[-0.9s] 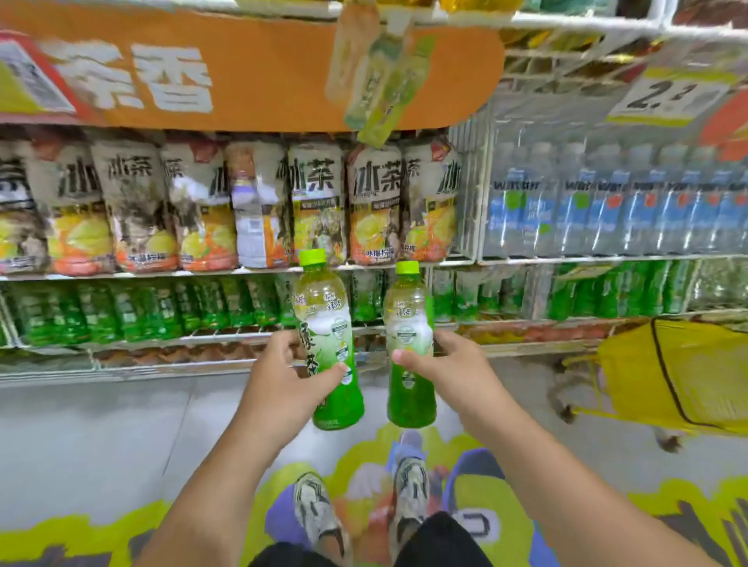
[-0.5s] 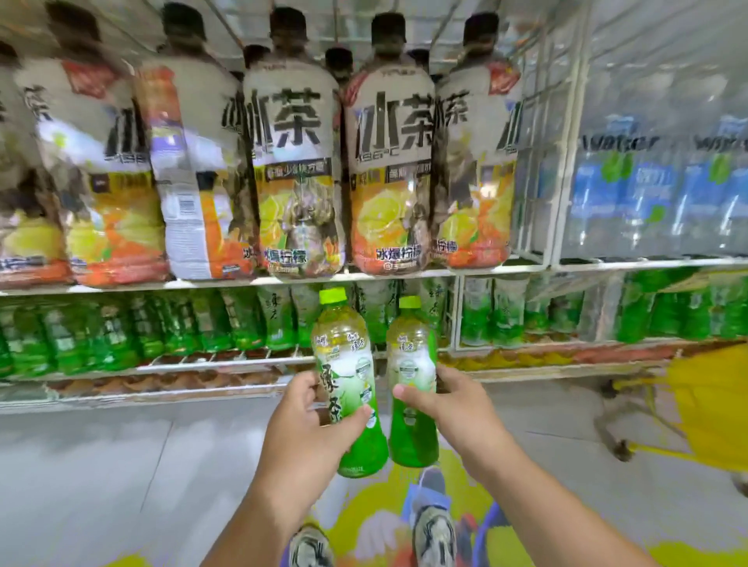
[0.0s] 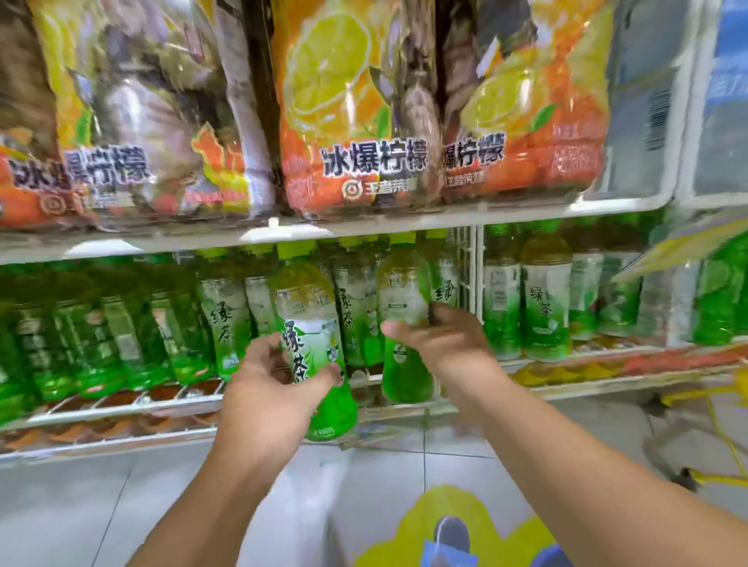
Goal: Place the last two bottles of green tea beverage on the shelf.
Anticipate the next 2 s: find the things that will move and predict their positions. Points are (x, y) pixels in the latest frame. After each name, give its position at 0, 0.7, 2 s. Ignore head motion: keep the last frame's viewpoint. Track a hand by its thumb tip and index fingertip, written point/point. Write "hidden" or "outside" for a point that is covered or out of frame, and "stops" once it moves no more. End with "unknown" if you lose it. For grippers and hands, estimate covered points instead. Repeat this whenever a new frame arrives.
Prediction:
green tea bottle with lime-green cap: (311, 341) (326, 304) (335, 325)
green tea bottle with lime-green cap: (406, 321) (399, 299) (400, 307)
left hand: (334, 365)/(307, 344) (347, 322)/(312, 335) (332, 342)/(288, 293)
right hand: (386, 326)/(405, 316) (388, 303)/(414, 299) (381, 345)/(400, 292)

